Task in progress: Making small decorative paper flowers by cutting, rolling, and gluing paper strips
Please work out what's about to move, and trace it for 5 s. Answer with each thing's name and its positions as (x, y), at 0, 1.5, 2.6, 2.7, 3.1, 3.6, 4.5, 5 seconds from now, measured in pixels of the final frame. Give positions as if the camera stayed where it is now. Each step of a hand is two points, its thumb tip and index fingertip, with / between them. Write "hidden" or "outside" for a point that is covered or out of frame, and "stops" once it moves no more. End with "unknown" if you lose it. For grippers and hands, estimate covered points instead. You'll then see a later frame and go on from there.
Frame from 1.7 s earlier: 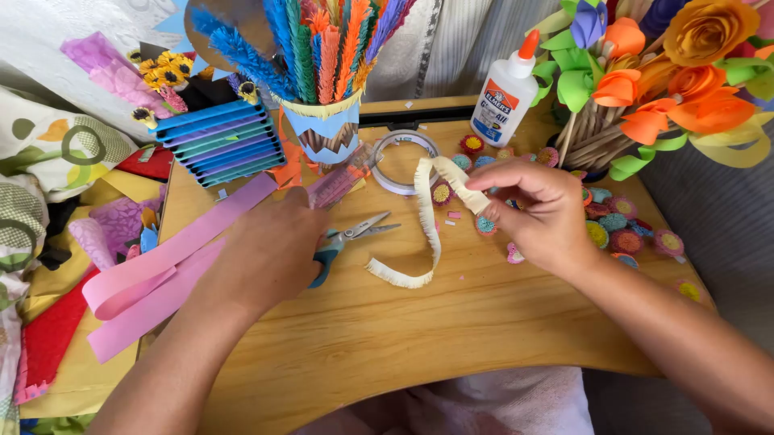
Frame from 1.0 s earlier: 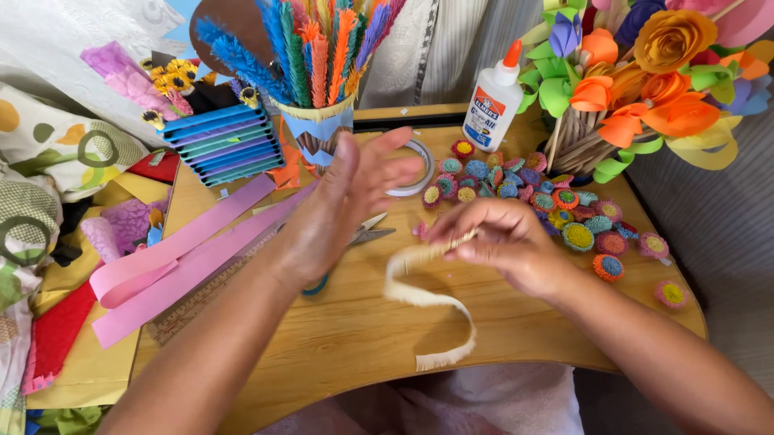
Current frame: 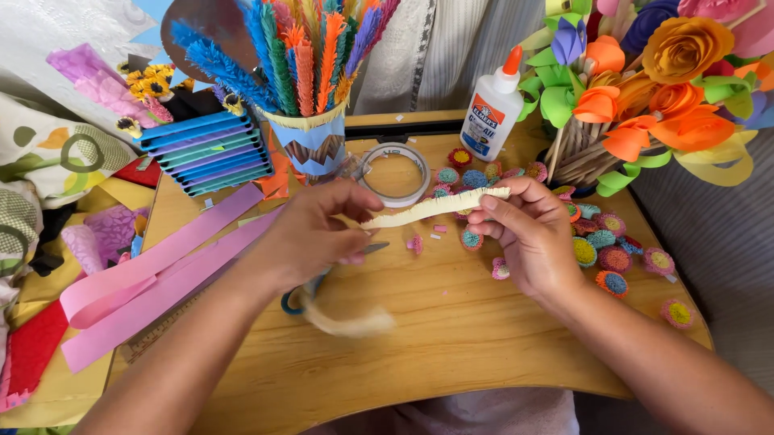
cream fringed paper strip: (351, 225) (338, 188) (342, 214) (341, 215) (314, 202) (359, 220) (345, 176) (385, 219)
left hand: (364, 242)/(381, 208) (455, 214)/(447, 216) (461, 217)/(497, 230) (460, 216)/(512, 197) (423, 207)/(427, 238) (175, 255)/(126, 158) (477, 220)/(472, 214) (418, 175)/(409, 174)
right hand: (487, 200)/(491, 193) (473, 225)/(471, 213) (444, 260)/(440, 230) (438, 262)/(438, 235) (444, 256)/(437, 258) (467, 232)/(468, 225) (489, 219)/(485, 210) (422, 244)/(407, 225)

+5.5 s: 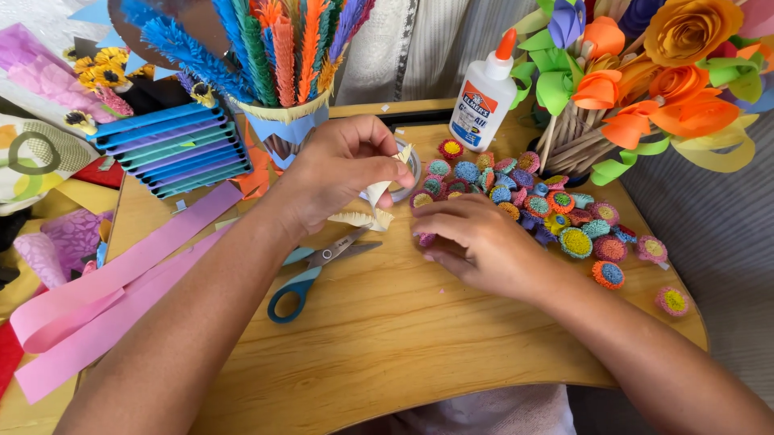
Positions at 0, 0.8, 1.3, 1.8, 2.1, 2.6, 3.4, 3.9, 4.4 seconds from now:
cream fringed paper strip: (373, 217) (312, 190) (363, 216) stops
small pink rolled paper flower: (426, 239) (476, 217) (493, 219) (479, 214) (479, 223) (488, 219) (456, 235) (462, 240) (489, 194)
white glue bottle with orange cap: (484, 99) (484, 99) (484, 99) (484, 99) (484, 99) (484, 99) (484, 99) (483, 86) (466, 3)
left hand: (409, 177)/(401, 164) (459, 240)/(443, 173) (493, 232)/(486, 218) (480, 224)/(484, 207) (472, 225)/(478, 195) (492, 226)/(479, 216) (480, 169)/(496, 166) (468, 121)/(487, 113) (498, 41)/outside
right hand: (425, 250)/(406, 235) (461, 223)/(470, 178) (484, 221)/(506, 174) (472, 230)/(476, 195) (474, 230)/(476, 214) (481, 206)/(484, 203) (454, 238)/(450, 222) (452, 245)/(446, 233) (480, 205)/(488, 184)

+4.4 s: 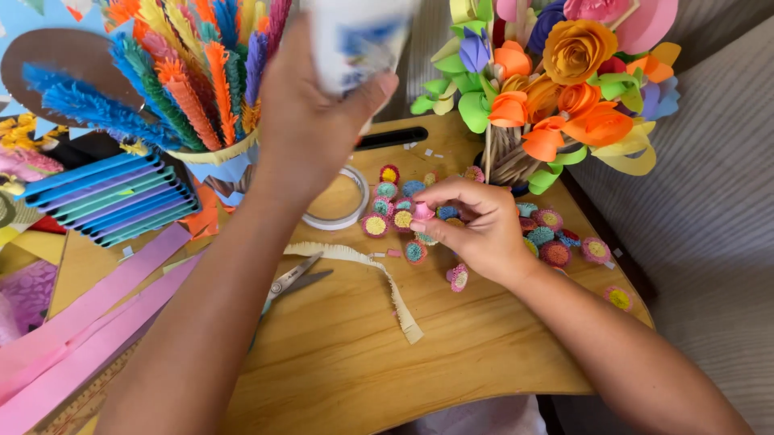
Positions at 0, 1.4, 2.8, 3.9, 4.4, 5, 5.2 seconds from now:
small pink rolled paper flower: (422, 213) (435, 221) (434, 211) (388, 310) (390, 309) (426, 236) (428, 234)
white glue bottle with orange cap: (359, 42) (379, 85) (429, 83) (396, 101) (427, 105) (413, 122) (421, 124)
left hand: (394, 75)/(357, 24) (412, 97)/(406, 67) (461, 141)/(448, 109) (403, 130)/(415, 127) (424, 142)/(433, 138) (385, 155)/(381, 167) (388, 157)/(388, 173)
right hand: (415, 224)/(419, 203) (425, 237)/(438, 210) (425, 226)/(440, 206) (383, 306)/(380, 308) (386, 304)/(386, 303) (419, 237)/(427, 233) (418, 234)/(426, 233)

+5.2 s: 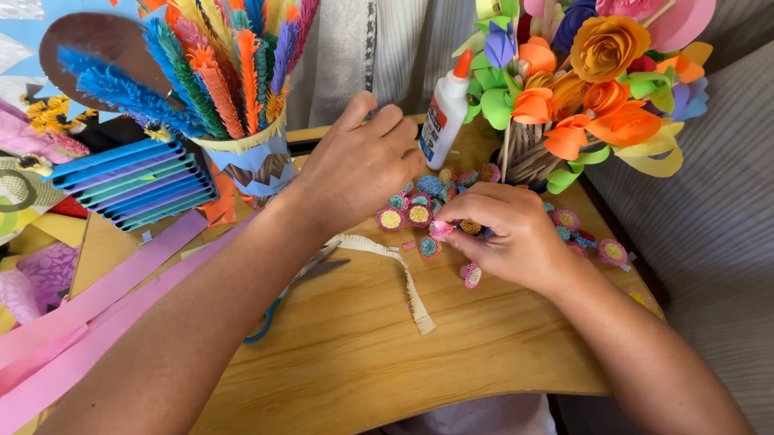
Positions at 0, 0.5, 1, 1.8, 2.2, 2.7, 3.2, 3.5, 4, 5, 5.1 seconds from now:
cream fringed paper strip: (357, 243) (313, 231) (308, 233) (395, 231) (384, 210) (256, 213) (234, 222) (363, 198) (336, 190) (369, 235) (354, 235)
small pink rolled paper flower: (441, 228) (453, 209) (452, 206) (451, 202) (442, 209) (443, 206) (438, 208) (441, 206) (442, 207) (421, 275) (422, 274)
left hand: (404, 151)/(404, 166) (397, 274)/(408, 261) (402, 284)/(407, 270) (397, 235)/(402, 224) (391, 219)/(388, 209) (375, 208)/(381, 222) (384, 206)/(393, 195) (358, 193)/(375, 187) (341, 192)/(363, 204) (364, 229)/(379, 240) (340, 220)/(370, 226)
right hand: (432, 229)/(440, 227) (448, 212)/(450, 201) (443, 210)/(449, 198) (441, 218)/(450, 189) (432, 226)/(441, 198) (437, 224)/(442, 196) (436, 227)/(439, 198) (439, 227)/(441, 195) (459, 204)/(441, 193) (422, 275)/(423, 266) (428, 272)/(427, 264)

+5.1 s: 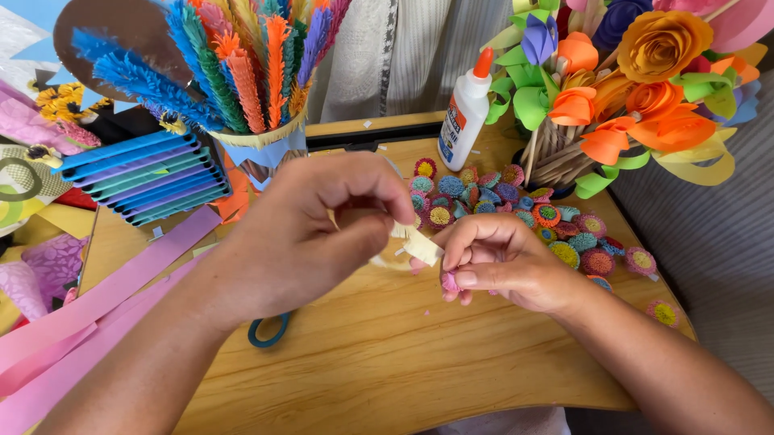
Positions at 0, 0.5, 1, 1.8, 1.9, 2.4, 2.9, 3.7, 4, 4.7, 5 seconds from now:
cream fringed paper strip: (405, 248) (405, 271) (390, 308) (414, 249) (421, 256) (438, 237) (389, 266) (337, 245) (314, 249) (280, 243) (283, 246)
small pink rolled paper flower: (450, 282) (450, 289) (456, 253) (448, 226) (448, 228) (452, 225) (462, 240) (470, 273) (459, 275) (460, 249) (461, 235)
left hand: (371, 224)/(403, 232) (293, 199)/(298, 206) (398, 291)/(402, 289) (402, 232)/(416, 248) (410, 240)/(420, 242) (419, 249)/(418, 246) (414, 194)/(422, 235) (225, 216)/(256, 215) (131, 214)/(192, 217) (419, 281)/(422, 255) (423, 274)/(426, 273)
right hand: (457, 279)/(454, 271) (455, 284)/(450, 277) (473, 234)/(452, 240) (499, 205)/(450, 212) (498, 206)/(449, 212) (502, 204)/(455, 209) (511, 204)/(465, 228) (478, 285)/(472, 263) (459, 281)/(462, 264) (494, 210)/(461, 235) (524, 177)/(459, 222)

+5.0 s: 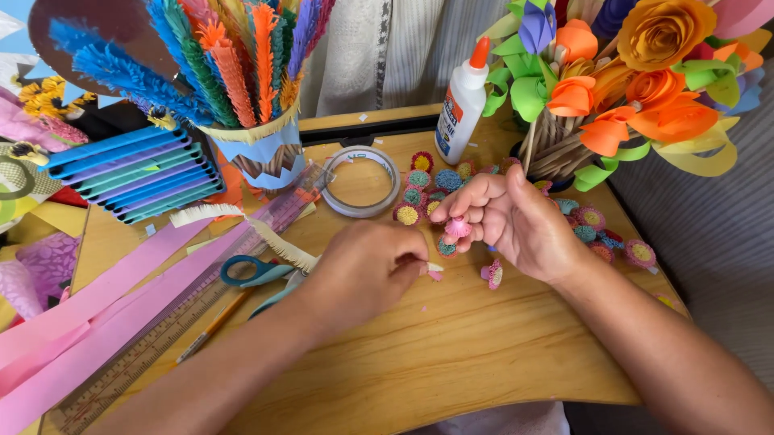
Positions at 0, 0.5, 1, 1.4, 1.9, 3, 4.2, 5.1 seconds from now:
small pink rolled paper flower: (457, 228) (448, 232) (447, 237) (447, 236) (444, 237) (447, 241) (452, 233) (449, 233)
left hand: (420, 268)/(422, 267) (429, 244)/(433, 242) (437, 244)/(436, 246) (436, 245)/(433, 247) (430, 241)/(427, 247) (434, 245)/(422, 253) (434, 237)/(426, 238) (430, 230)/(420, 238)
right hand: (519, 169)/(455, 215) (497, 204)/(444, 217) (457, 248)/(440, 225) (448, 254)/(441, 229) (447, 254)/(441, 231) (447, 247)/(442, 231) (457, 238)/(468, 177) (455, 240)/(458, 159)

